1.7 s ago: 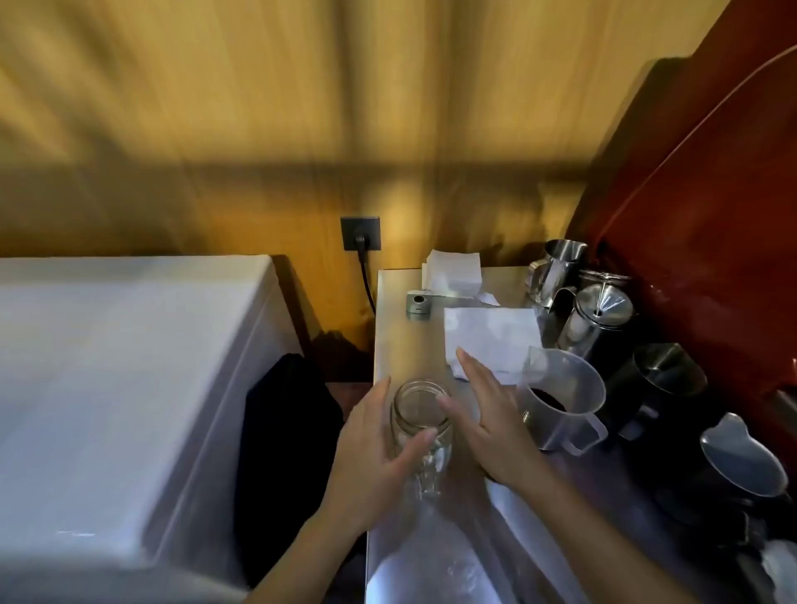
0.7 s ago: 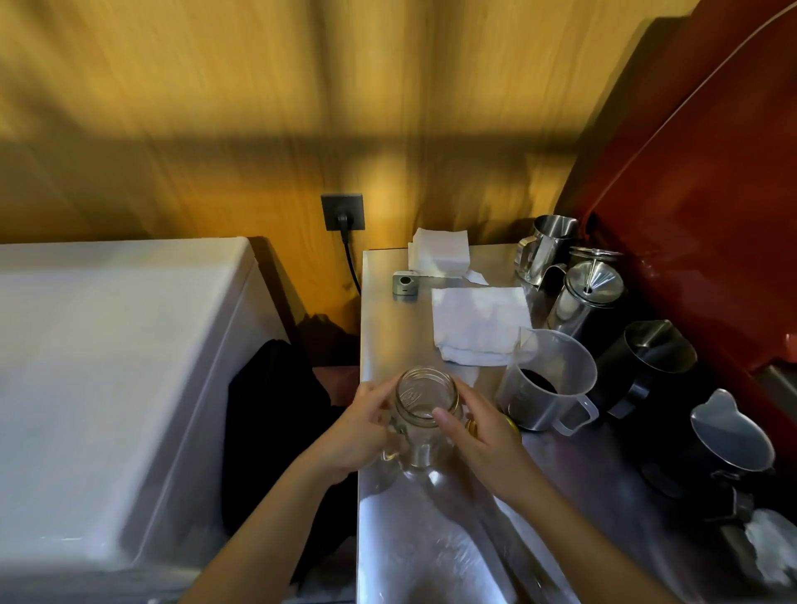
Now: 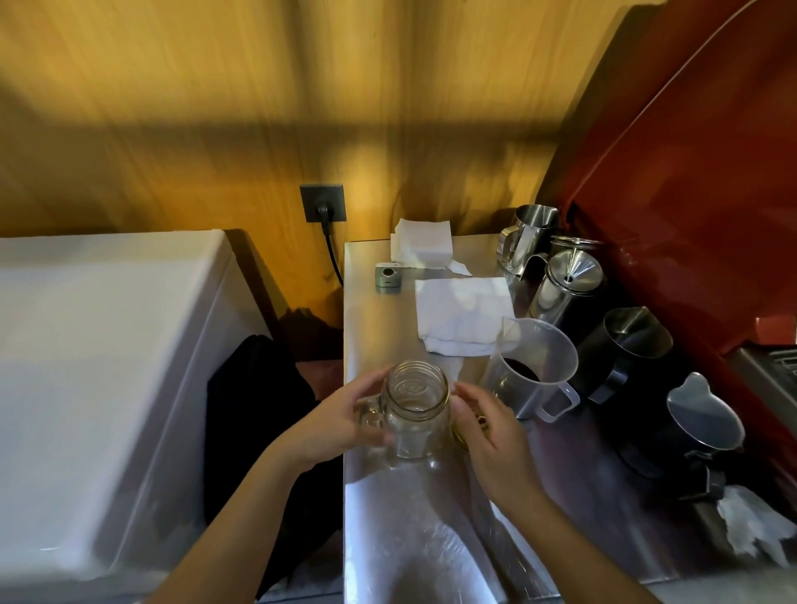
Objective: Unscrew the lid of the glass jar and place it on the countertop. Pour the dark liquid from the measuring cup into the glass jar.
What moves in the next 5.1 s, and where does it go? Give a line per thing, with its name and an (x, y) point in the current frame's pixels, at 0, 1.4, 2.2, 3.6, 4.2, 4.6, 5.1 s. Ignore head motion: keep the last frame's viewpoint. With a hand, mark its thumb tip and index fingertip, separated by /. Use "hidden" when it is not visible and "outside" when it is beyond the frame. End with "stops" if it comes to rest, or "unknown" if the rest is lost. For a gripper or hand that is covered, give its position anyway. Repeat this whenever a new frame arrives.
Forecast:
clear plastic measuring cup: (529, 369) (539, 333) (509, 337) (460, 337) (451, 336) (444, 336) (442, 331)
left hand: (398, 439)/(405, 370) (411, 446)/(401, 373) (419, 446)/(401, 374) (421, 443)/(398, 372) stops
right hand: (453, 398)/(445, 384) (574, 340)/(572, 347) (538, 301)/(527, 288) (442, 313)/(445, 310) (425, 321)/(428, 312) (416, 331)/(421, 322) (416, 335)/(420, 323)

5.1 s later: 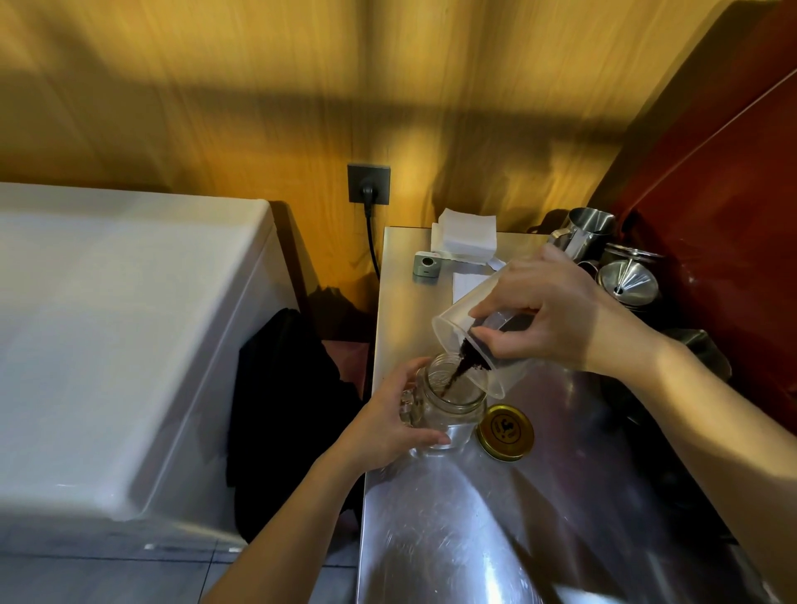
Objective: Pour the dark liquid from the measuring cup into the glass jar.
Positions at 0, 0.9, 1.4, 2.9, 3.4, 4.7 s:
clear plastic measuring cup: (496, 330) (491, 323) (487, 325) (482, 324) stops

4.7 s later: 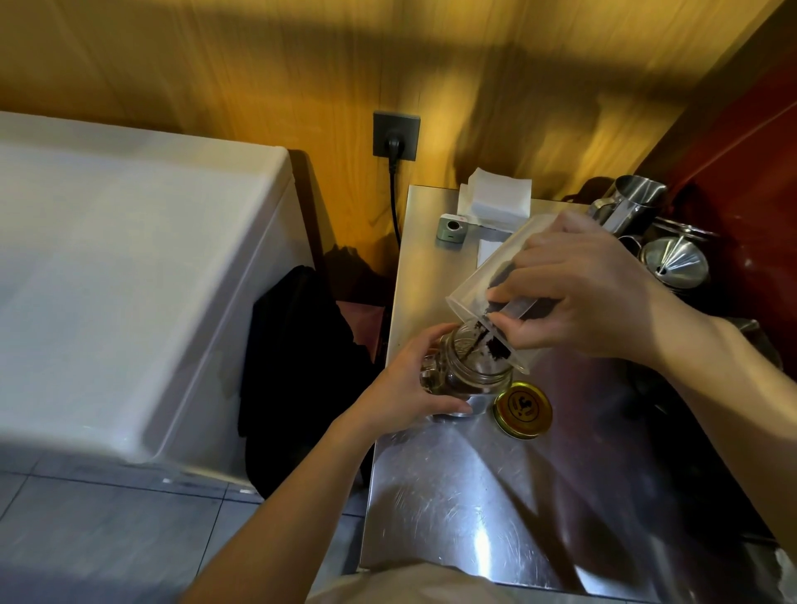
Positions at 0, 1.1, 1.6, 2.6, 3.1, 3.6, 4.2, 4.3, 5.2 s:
clear plastic measuring cup: (519, 293) (514, 289) (512, 290) (506, 291) (505, 289) (505, 290) (504, 290) (502, 297) (513, 299)
left hand: (479, 408)/(464, 321) (477, 406)/(466, 320) (475, 406)/(457, 325) stops
right hand: (488, 308)/(498, 299) (482, 305)/(495, 301) (477, 311)/(494, 308) (474, 307)/(496, 308) (473, 312)/(498, 314) (476, 316)/(494, 319) (476, 322)/(500, 327) (474, 330)/(501, 335) (486, 344)/(506, 345)

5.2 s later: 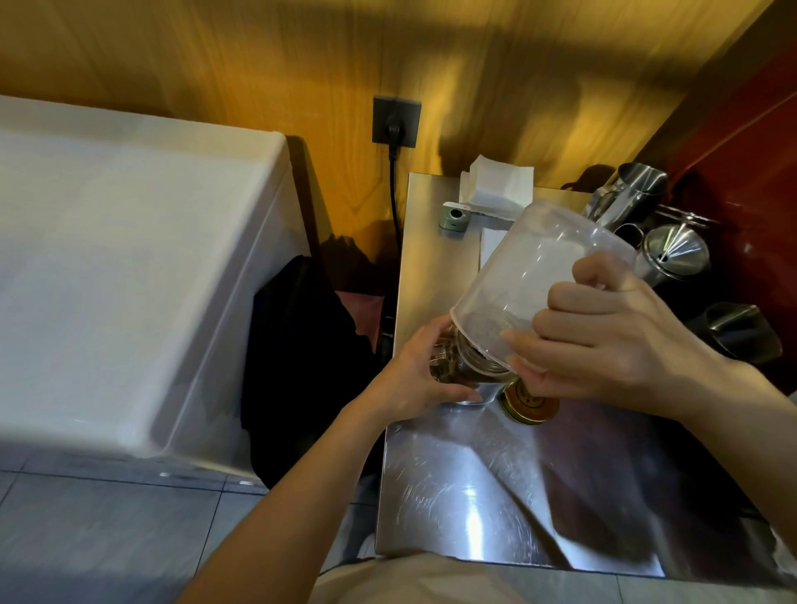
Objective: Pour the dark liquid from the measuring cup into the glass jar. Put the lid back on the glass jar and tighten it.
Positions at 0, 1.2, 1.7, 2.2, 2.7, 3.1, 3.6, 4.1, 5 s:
gold metal jar lid: (529, 399) (529, 399) (529, 399) (529, 399) (529, 399) (528, 392) (566, 349) (514, 329) (497, 336)
clear plastic measuring cup: (538, 286) (609, 339) (628, 355) (636, 359) (649, 358) stops
right hand: (507, 331)/(525, 332) (666, 358)/(662, 383) (663, 382)/(647, 400) (650, 389)/(650, 398) (563, 398)/(578, 378) (497, 401)/(541, 353) (530, 351)/(577, 333) (496, 363)/(503, 291) (496, 369)/(464, 304)

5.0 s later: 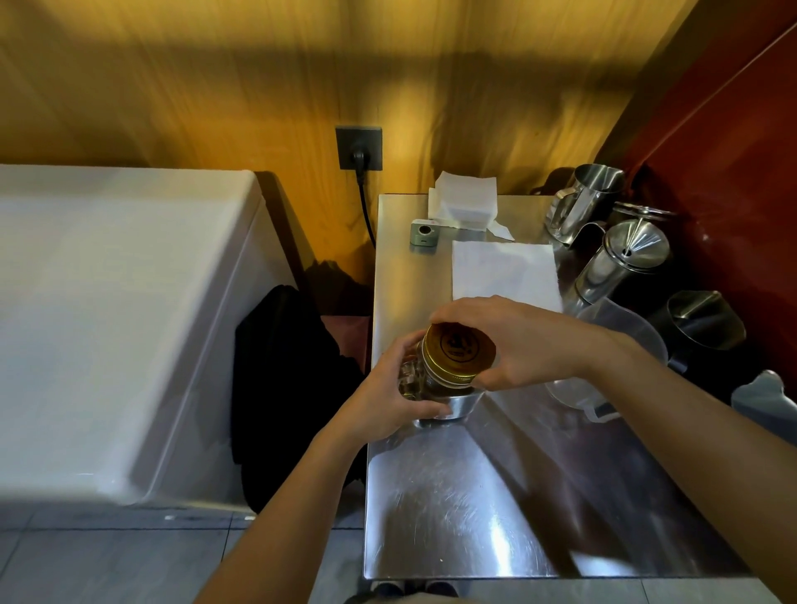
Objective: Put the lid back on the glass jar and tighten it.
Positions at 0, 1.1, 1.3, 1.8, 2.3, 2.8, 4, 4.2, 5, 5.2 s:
right hand: (461, 381)/(424, 320) (444, 382)/(447, 321) (433, 379)/(449, 309) (434, 377)/(434, 318) (441, 384)/(424, 323) (461, 383)/(415, 329) (440, 385)/(426, 313) (430, 370)/(450, 309) (432, 363)/(456, 316) (462, 398)/(421, 332)

